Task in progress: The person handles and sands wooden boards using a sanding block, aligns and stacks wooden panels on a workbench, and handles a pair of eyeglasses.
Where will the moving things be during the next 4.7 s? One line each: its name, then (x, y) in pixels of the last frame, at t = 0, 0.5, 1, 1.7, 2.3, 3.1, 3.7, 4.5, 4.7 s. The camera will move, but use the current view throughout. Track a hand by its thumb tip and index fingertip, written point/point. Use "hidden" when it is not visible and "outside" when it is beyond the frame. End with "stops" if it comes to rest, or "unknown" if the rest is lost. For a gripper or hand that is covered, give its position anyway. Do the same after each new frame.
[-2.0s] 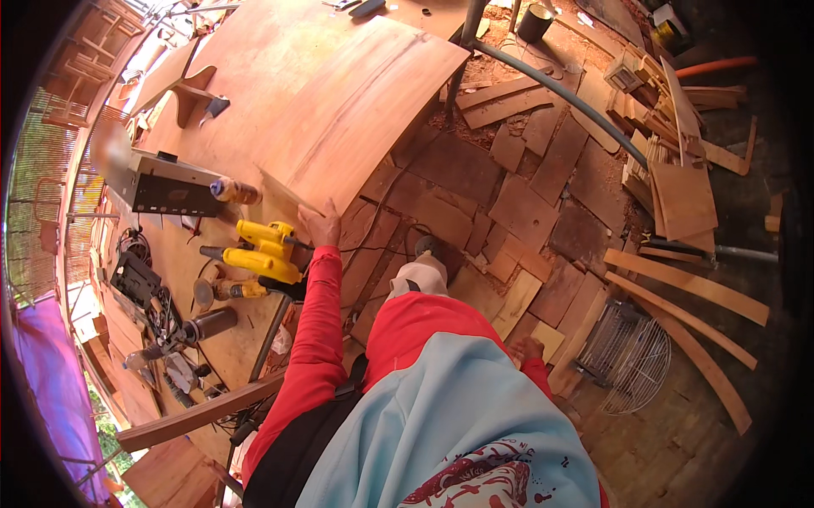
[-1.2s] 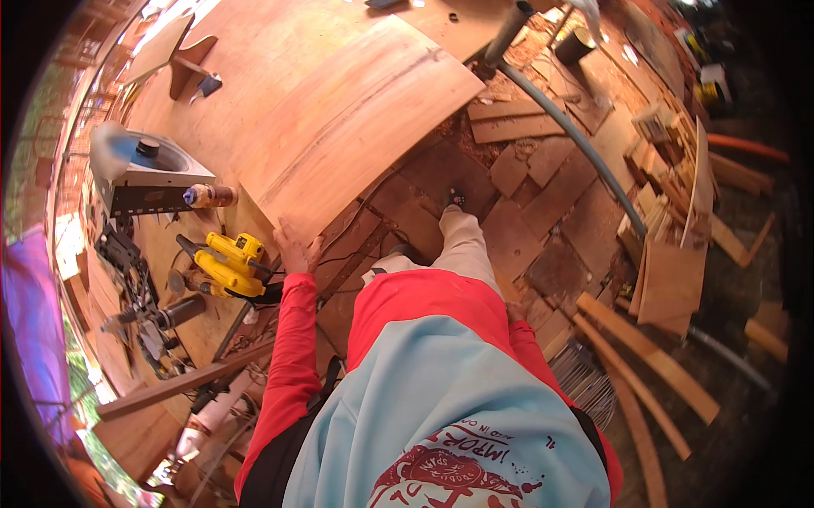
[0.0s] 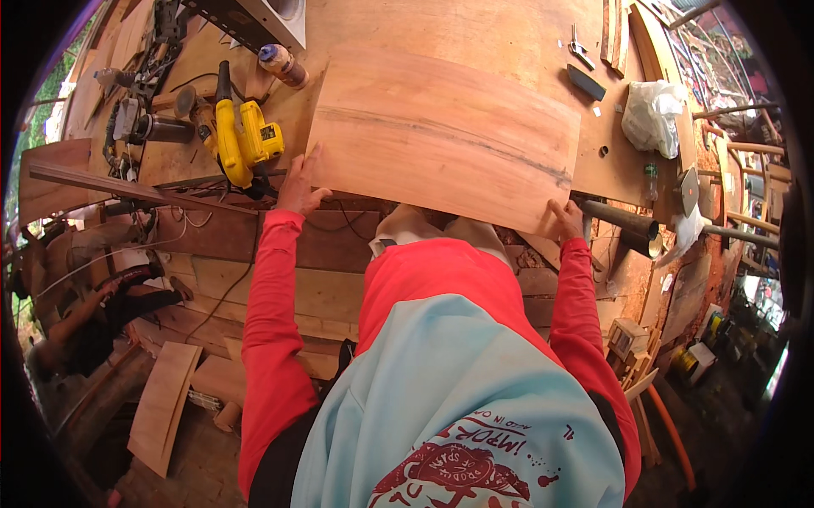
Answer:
plywood panel with dark streak: (443, 137) (442, 139) (441, 136) (446, 129) (442, 90) outside outside outside outside
black sanding block: (586, 83) (586, 83) (586, 83) (586, 83) (586, 83) (586, 83) (586, 83) (560, 51) (565, 55)
left hand: (329, 193)/(320, 145) (323, 162)/(303, 155) (324, 158)/(303, 145) (315, 145)/(307, 152) (325, 141)/(333, 143) (404, 32)/(405, 45) (405, 45)/(402, 45) (469, 118)/(468, 110) (464, 116)/(462, 110)
right hand: (552, 201)/(562, 213) (546, 194)/(552, 196) (546, 188)/(556, 184) (568, 161)/(569, 172) (555, 64)/(557, 71) (565, 133)/(565, 128) (586, 99)/(594, 93) (567, 66)/(576, 55) (575, 71)/(578, 60)

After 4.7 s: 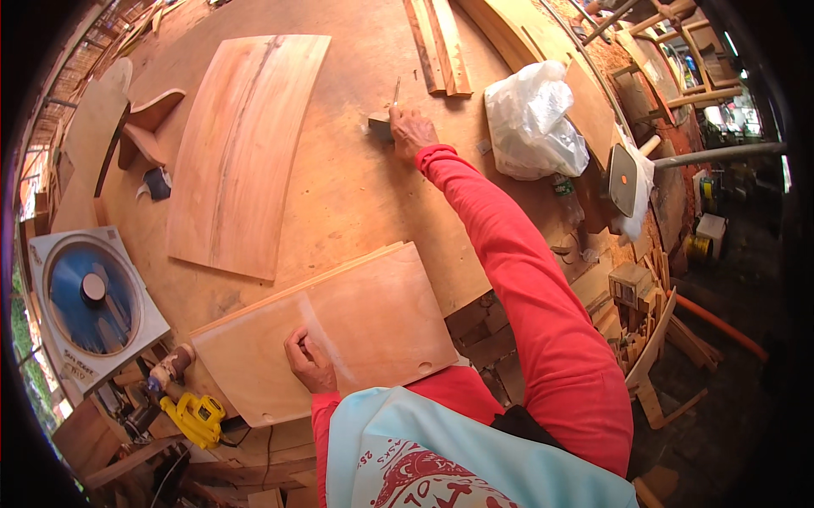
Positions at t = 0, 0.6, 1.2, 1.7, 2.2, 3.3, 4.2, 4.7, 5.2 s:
white-striped plywood panels with hinge holes: (324, 334) (324, 334) (324, 334) (324, 334) (324, 334) (328, 325) (358, 199) (363, 135) (370, 126)
black sanding block: (380, 126) (485, 27) (466, 42) (493, 65) hidden (489, 43) stops
metal combination square: (396, 99) (500, 11) hidden hidden hidden (478, 63) stops
left hand: (309, 340)/(305, 331) (305, 339)/(302, 332) (307, 343)/(303, 336) (311, 341)/(306, 334) (299, 342)/(291, 335) (293, 408)/(267, 403) (354, 301)/(358, 302) (269, 330)/(264, 326) (274, 264)/(242, 253)
right hand: (404, 134)/(399, 116) (488, 44)/(502, 27) (470, 57)/(483, 44) (468, 38)/(495, 39) (413, 247)/(432, 225) (448, 251)/(472, 229) (410, 210)/(429, 183) (428, 138)/(430, 117) (433, 135)/(433, 116)

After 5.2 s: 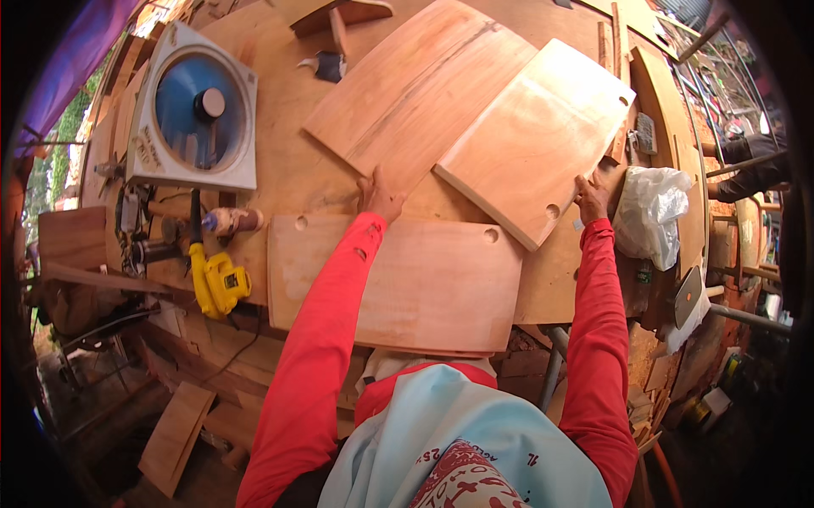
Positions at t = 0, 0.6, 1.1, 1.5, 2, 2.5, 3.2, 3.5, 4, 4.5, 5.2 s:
plywood panel with dark streak: (413, 91) (409, 82) (401, 83) (416, 74) (432, 67) (431, 68) (353, 160) stops
white-striped plywood panels with hinge holes: (537, 137) (524, 114) (512, 123) (519, 125) (516, 117) (513, 114) (508, 136) stops
stack of plywood panels with hinge holes: (397, 282) (397, 282) (397, 282) (397, 282) (397, 282) (397, 282) (395, 274) (391, 269) (406, 250) (398, 233) (403, 233)
single plywood panel with hinge holes: hidden hidden hidden hidden hidden hidden (394, 289) (386, 288) (399, 270) (390, 251) (395, 250)
left hand: (395, 195)/(371, 168) (406, 186)/(380, 157) (399, 189)/(375, 156) (395, 194)/(375, 162) (396, 194)/(378, 163) (395, 187)/(383, 159) (300, 297)/(276, 280) (284, 284)/(267, 280) (298, 254)/(275, 249) (293, 203)/(271, 196) (290, 204)/(276, 193)
right hand: (577, 173)/(582, 160) (569, 144)/(571, 131) (555, 160)/(556, 154) (548, 158)/(556, 159) (546, 151)/(558, 146) (544, 146)/(561, 137) (508, 305)/(517, 303) (507, 301)/(509, 305) (509, 297)/(519, 314) (488, 302)/(493, 311) (488, 303)/(494, 301)

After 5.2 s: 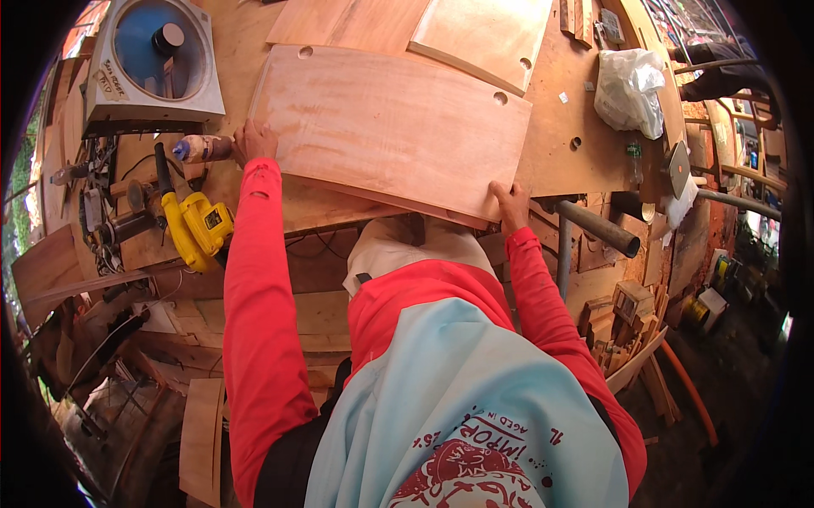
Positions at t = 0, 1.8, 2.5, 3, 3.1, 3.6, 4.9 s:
stack of plywood panels with hinge holes: (392, 130) (406, 163) (410, 174) (425, 176) (423, 176) (396, 195) (360, 166)
single plywood panel with hinge holes: (388, 145) (322, 104) stops
left hand: (267, 124)/(250, 118) (302, 207)/(277, 209) (293, 231)/(299, 227) (299, 234)/(302, 233) (302, 238)/(307, 237) (300, 283)/(305, 276) (343, 339)/(301, 322)
right hand: (494, 184)/(498, 184) (524, 164)/(535, 185) (521, 147)/(530, 159) (551, 202)/(576, 198) (540, 219)/(545, 216) (484, 210)/(472, 201) (493, 139)/(464, 131)

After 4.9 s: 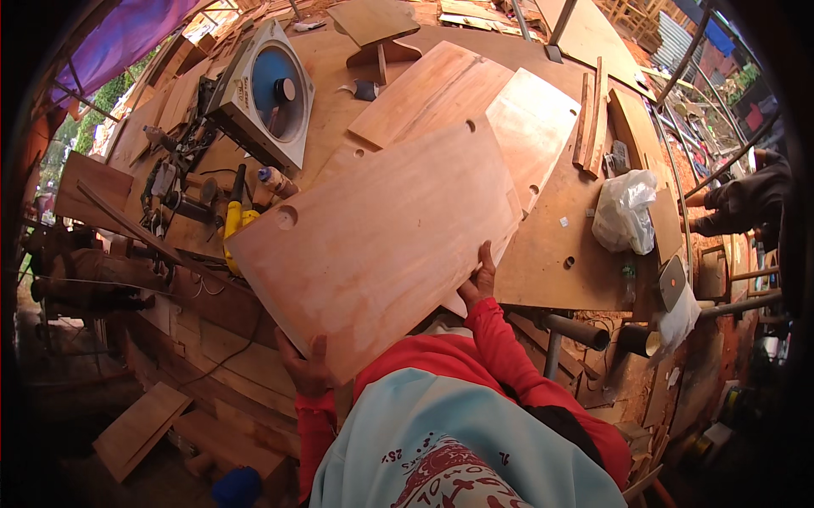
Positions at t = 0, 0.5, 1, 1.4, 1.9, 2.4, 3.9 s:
stack of plywood panels with hinge holes: (382, 241) (350, 236) (362, 100) (369, 22) (362, 20) (369, 18) (622, 178)
left hand: (320, 337)/(295, 317) (303, 333)/(295, 314) (343, 180)/(339, 181) (392, 77)/(385, 80) (387, 50)/(383, 54) (329, 62)/(331, 69) (473, 149)/(484, 140)
right hand: (487, 242)/(467, 235) (491, 204)/(478, 191) (440, 133)/(446, 119) (433, 32)/(428, 38) (415, 34)/(412, 41) (414, 39)/(414, 44) (623, 264)/(647, 251)

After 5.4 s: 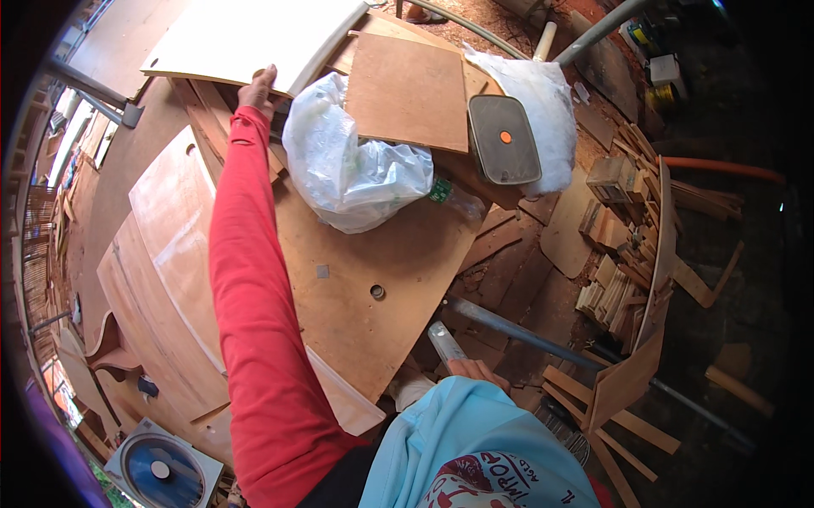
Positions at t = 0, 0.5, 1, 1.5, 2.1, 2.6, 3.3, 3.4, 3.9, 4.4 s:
stack of plywood panels with hinge holes: (261, 36) (247, 45) (311, 81) (311, 81) (311, 81) hidden hidden hidden hidden hidden
plain brown plywood board: (626, 378) (626, 378) (626, 378) (626, 378) (626, 378) (625, 392) (620, 379) (618, 380) (622, 380) (645, 375)
left hand: (266, 66)/(264, 68) (280, 80)/(276, 95) (274, 305)/(273, 292) (503, 386)/(515, 371) (546, 403)/(552, 400) (593, 374)/(597, 366) (607, 353)/(607, 343) (606, 354)/(602, 345) (623, 356)/(612, 352) (641, 361)/(630, 360)
right hand: (446, 381)/(456, 357) (445, 388)/(453, 366) (433, 379)/(438, 371) (512, 386)/(520, 377) (505, 451)/(502, 452) (609, 396)/(618, 400) (614, 388)/(624, 391) (612, 392)/(621, 396) (613, 391)/(620, 398) (635, 394)/(637, 387)

